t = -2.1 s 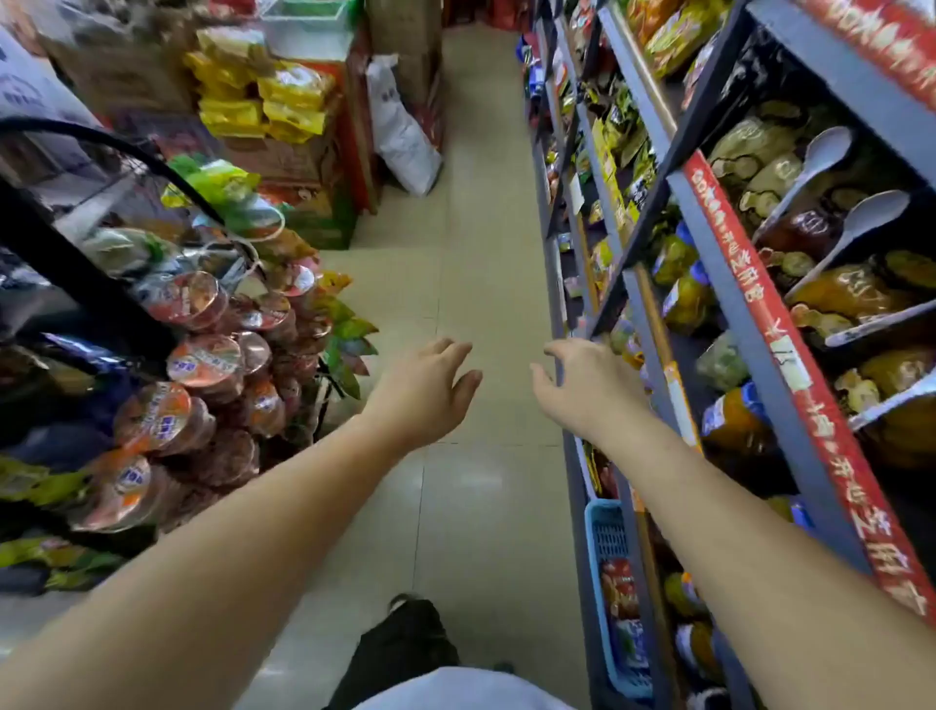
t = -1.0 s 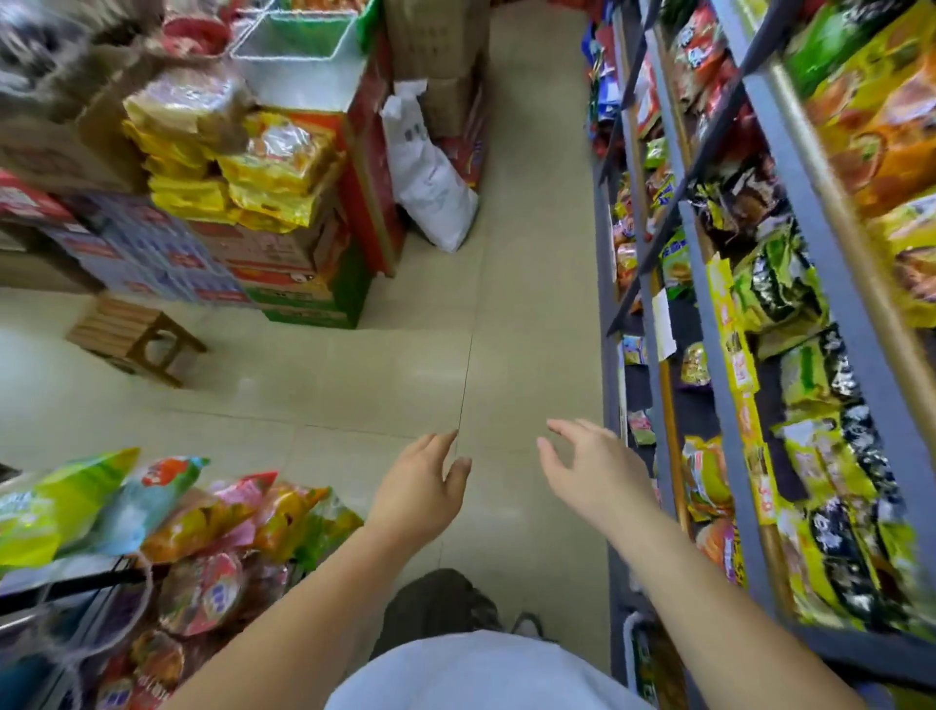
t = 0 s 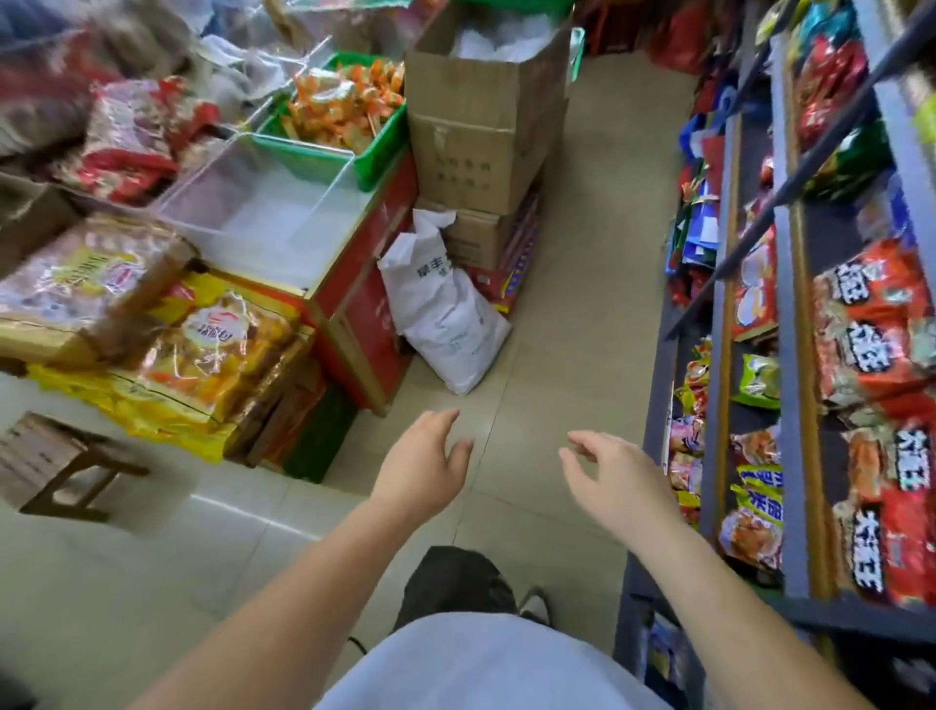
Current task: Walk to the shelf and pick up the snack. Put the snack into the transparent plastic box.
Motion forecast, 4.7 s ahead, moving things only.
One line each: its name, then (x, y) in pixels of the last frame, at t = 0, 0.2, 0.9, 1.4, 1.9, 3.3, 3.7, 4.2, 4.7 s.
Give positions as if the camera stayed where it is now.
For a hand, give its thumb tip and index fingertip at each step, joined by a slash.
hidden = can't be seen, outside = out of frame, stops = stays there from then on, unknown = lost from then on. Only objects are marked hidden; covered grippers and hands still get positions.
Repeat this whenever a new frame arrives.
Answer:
orange and gold snack packet: hidden hidden hidden hidden hidden (360, 138) (293, 135) (345, 247) (347, 256)
orange and gold snack packet: hidden hidden hidden hidden hidden (325, 79) (249, 107) (286, 203) (279, 208)
left hand: (469, 434)/(453, 404) (460, 329)/(445, 312) (418, 124)/(405, 127) (340, 85)/(329, 91) (334, 98)/(324, 104) (348, 105)/(325, 118) (267, 136)/(266, 147) (304, 223)/(306, 232) (331, 101)/(310, 94)
right hand: (564, 449)/(566, 432) (539, 335)/(542, 318) (454, 98)/(449, 102) (357, 67)/(351, 75) (339, 66)/(339, 70) (345, 93)/(339, 95) (273, 86)/(252, 77) (317, 201)/(316, 206) (345, 94)/(322, 77)

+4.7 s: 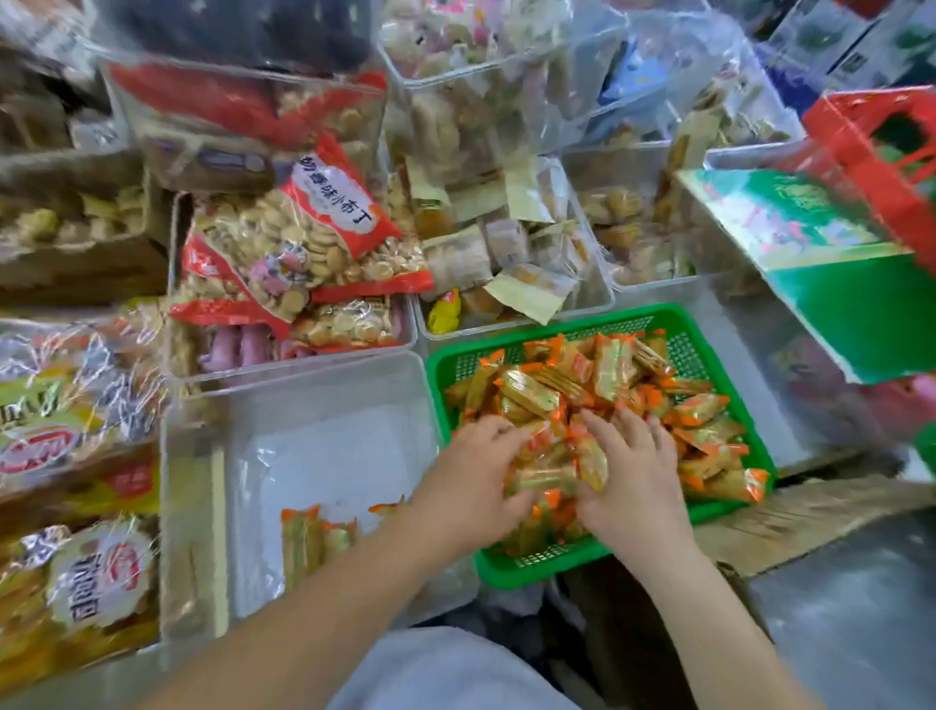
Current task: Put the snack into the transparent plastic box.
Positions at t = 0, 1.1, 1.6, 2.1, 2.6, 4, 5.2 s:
orange and gold snack packet: hidden (573, 413) (382, 545) (405, 533) (396, 527) (378, 426) (391, 431)
orange and gold snack packet: hidden (421, 414) (316, 556) (352, 517) (300, 497) (323, 458) (353, 442)
orange and gold snack packet: hidden hidden hidden (349, 560) (349, 560) (349, 560) (313, 543)
orange and gold snack packet: (386, 512) (386, 512) (386, 512) (386, 512) (386, 512) (386, 512) (354, 555)
orange and gold snack packet: hidden (425, 445) (368, 517) (324, 574) stops
left hand: (538, 489)/(533, 423) (446, 467)/(423, 392) (349, 611)/(310, 526) (361, 550)/(364, 491) (293, 504)/(297, 491) (328, 472)/(316, 474) (335, 548)/(322, 521)
right hand: (578, 479)/(579, 412) (562, 443)/(546, 370) (362, 608)/(356, 516) (401, 532)/(406, 514) (375, 549)/(384, 531) (354, 459)/(371, 434) (367, 551)/(368, 525)

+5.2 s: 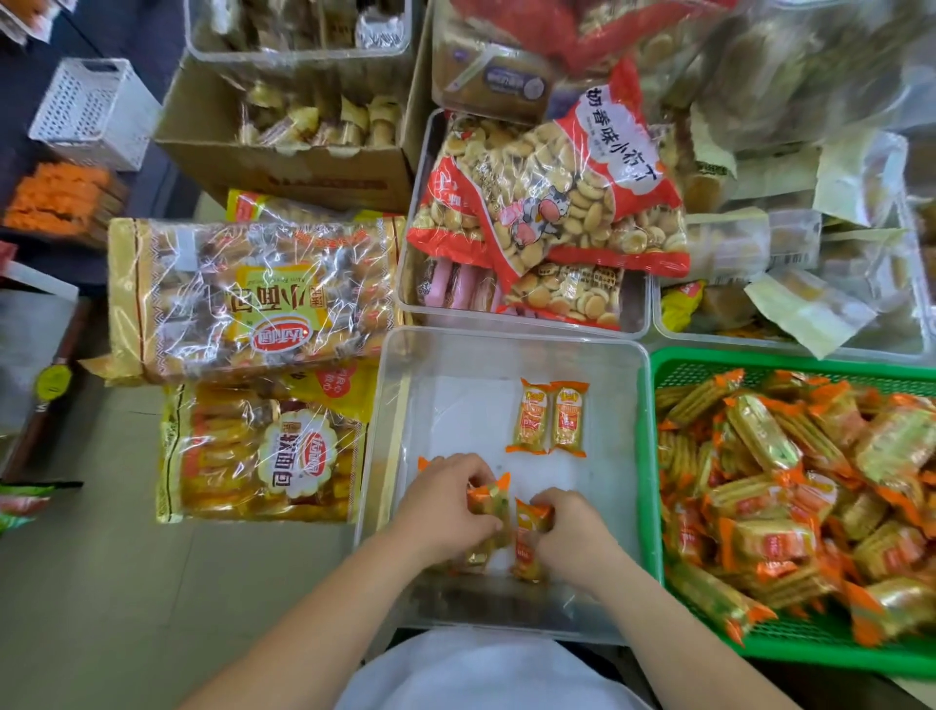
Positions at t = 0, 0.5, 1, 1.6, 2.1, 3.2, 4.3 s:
orange and gold snack packet: (488, 508) (496, 475) (476, 450) (494, 415) (500, 410) stops
orange and gold snack packet: (529, 539) (560, 503) (564, 487) (553, 456) (548, 470) (457, 415) (457, 415)
orange and gold snack packet: hidden hidden hidden (450, 531) (450, 531) (453, 506) (449, 446)
left hand: (503, 519)/(496, 487) (502, 477)/(501, 466) (475, 468)/(467, 435) (494, 409)/(491, 376) (494, 432)/(486, 412) (468, 524)/(446, 474) (378, 400)/(382, 380)
right hand: (528, 532)/(529, 503) (557, 478)/(563, 454) (550, 490)/(581, 455) (544, 457)/(588, 434) (540, 452)/(568, 433) (482, 469)/(484, 467) (449, 455)/(468, 450)

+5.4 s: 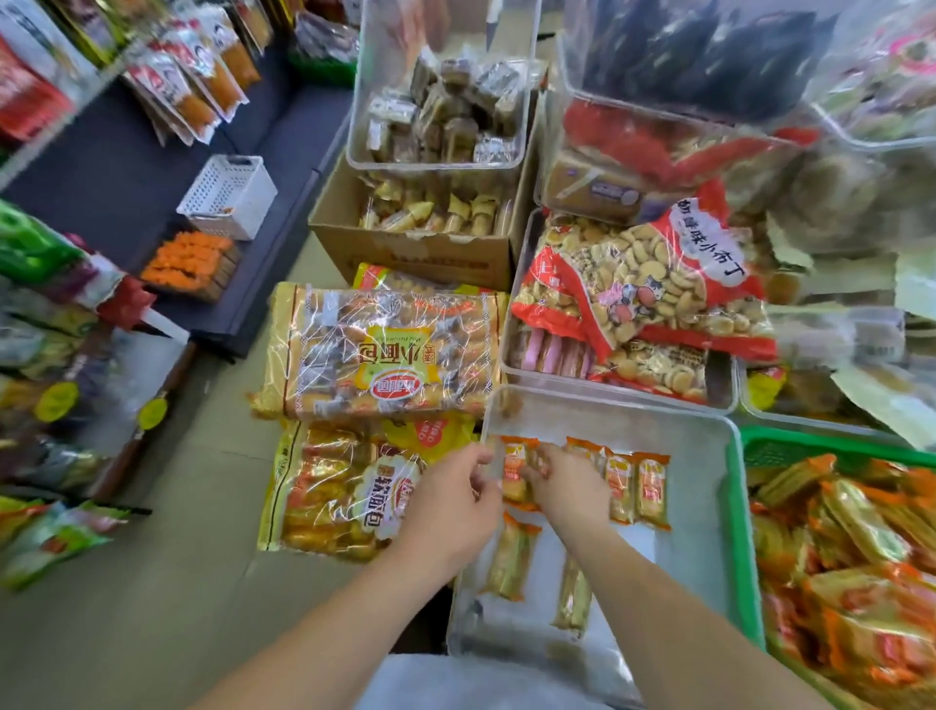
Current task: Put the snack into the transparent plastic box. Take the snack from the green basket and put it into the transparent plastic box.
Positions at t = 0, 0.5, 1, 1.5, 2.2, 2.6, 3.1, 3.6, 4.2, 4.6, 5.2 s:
orange and gold snack packet: (510, 556) (510, 556) (510, 556) (535, 570) (549, 578) (558, 582) (578, 585) (621, 579) (628, 567) (647, 602) (647, 602)
orange and gold snack packet: (575, 594) (575, 594) (575, 594) (580, 593) (617, 574) (624, 567) (647, 572) (672, 583) (670, 556) (673, 597) (673, 597)
left hand: (496, 476)/(500, 452) (494, 481)/(493, 459) (547, 520)/(544, 494) (551, 582)/(537, 535) (567, 573)/(540, 522) (566, 569)/(537, 535) (580, 580)/(566, 558) (623, 574)/(610, 554) (599, 560)/(585, 551) (672, 510)/(676, 509) (896, 618)/(907, 506)
right hand: (527, 463)/(536, 451) (533, 491)/(545, 457) (574, 511)/(580, 500) (564, 592)/(593, 560) (611, 566)/(616, 535) (638, 562)/(647, 534) (626, 571)/(635, 530) (686, 576)/(688, 559) (621, 567)/(635, 553) (726, 545)/(726, 526) outside

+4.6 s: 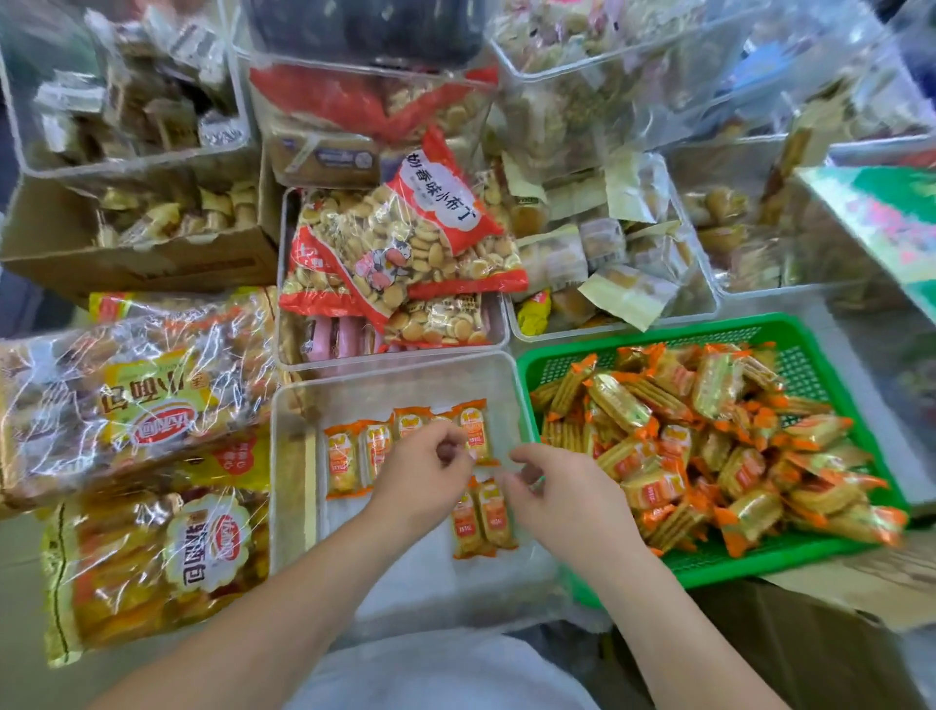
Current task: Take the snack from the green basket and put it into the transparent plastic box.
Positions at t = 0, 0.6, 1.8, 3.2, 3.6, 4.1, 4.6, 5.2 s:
orange and gold snack packet: hidden hidden (683, 399) (454, 519) (424, 520) (434, 541) stops
orange and gold snack packet: hidden hidden (664, 407) (279, 543) (261, 544) (319, 538) (364, 525) (369, 547)
orange and gold snack packet: hidden hidden hidden (323, 550) (306, 556) hidden hidden (280, 557)
left hand: (466, 451)/(469, 449) (647, 470)/(642, 379) (659, 441)/(670, 378) (328, 564)/(302, 505) (310, 564)/(288, 501) (368, 553)/(348, 491) (399, 552)/(374, 493) (270, 585)/(262, 511)
right hand: (500, 467)/(505, 449) (691, 385)/(729, 355) (689, 403)/(708, 368) (427, 519)/(444, 507) (422, 519)/(430, 522) (348, 499)/(358, 508) (384, 512)/(404, 485) (371, 515)/(373, 499)

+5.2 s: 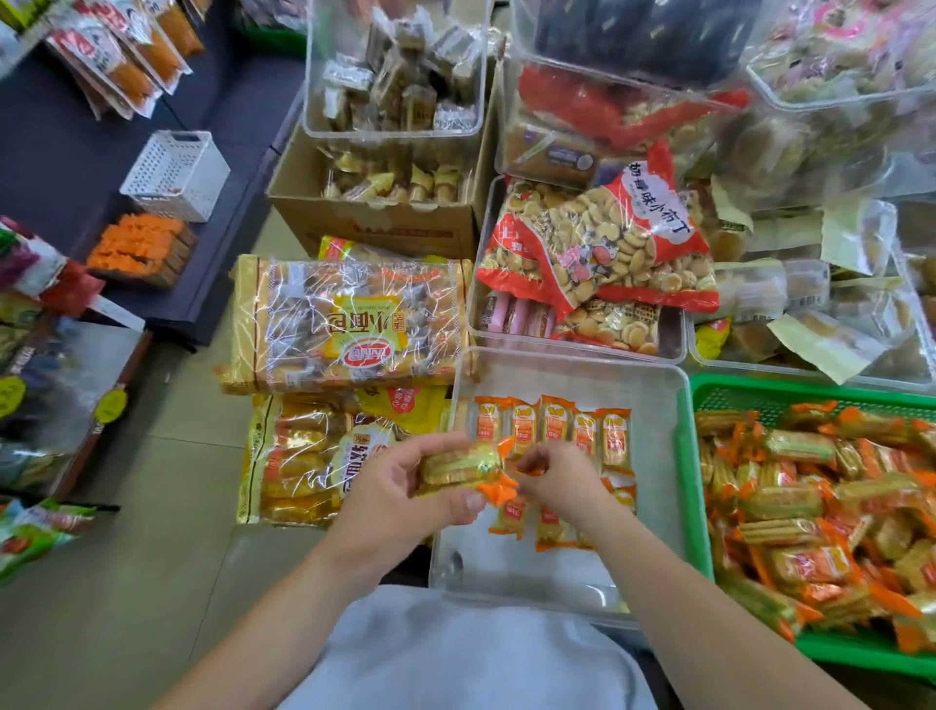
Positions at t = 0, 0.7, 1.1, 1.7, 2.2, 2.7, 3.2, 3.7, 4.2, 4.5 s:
orange and gold snack packet: (596, 520) (596, 520) (596, 520) (596, 520) (596, 520) (596, 520) (596, 520) (596, 520) (587, 507) (582, 505)
orange and gold snack packet: (551, 526) (551, 526) (551, 526) (551, 526) (551, 526) (553, 519) (555, 511) (558, 504) (552, 513) (552, 513)
orange and gold snack packet: (483, 487) (516, 466) (544, 466) (535, 460) (501, 468) (478, 497) stops
orange and gold snack packet: (462, 467) (492, 435) (449, 433) (465, 457) (415, 443) (406, 453) (421, 453) (428, 444) (448, 447) (454, 449)
left hand: (479, 507)/(469, 445) (505, 475)/(502, 419) (472, 443)/(464, 409) (485, 466)/(484, 441) (433, 450)/(428, 422) (423, 462)/(418, 430) (439, 462)/(433, 434) (444, 452)/(441, 424) (465, 452)/(461, 426) (469, 456)/(467, 428)
right hand: (515, 484)/(519, 470) (519, 465)/(501, 457) (559, 476)/(562, 449) (524, 475)/(534, 449) (518, 458)/(534, 447) (481, 478)/(484, 450) (506, 509)/(525, 469) (493, 511)/(515, 459) (584, 504)/(582, 489) (580, 514)/(578, 490)

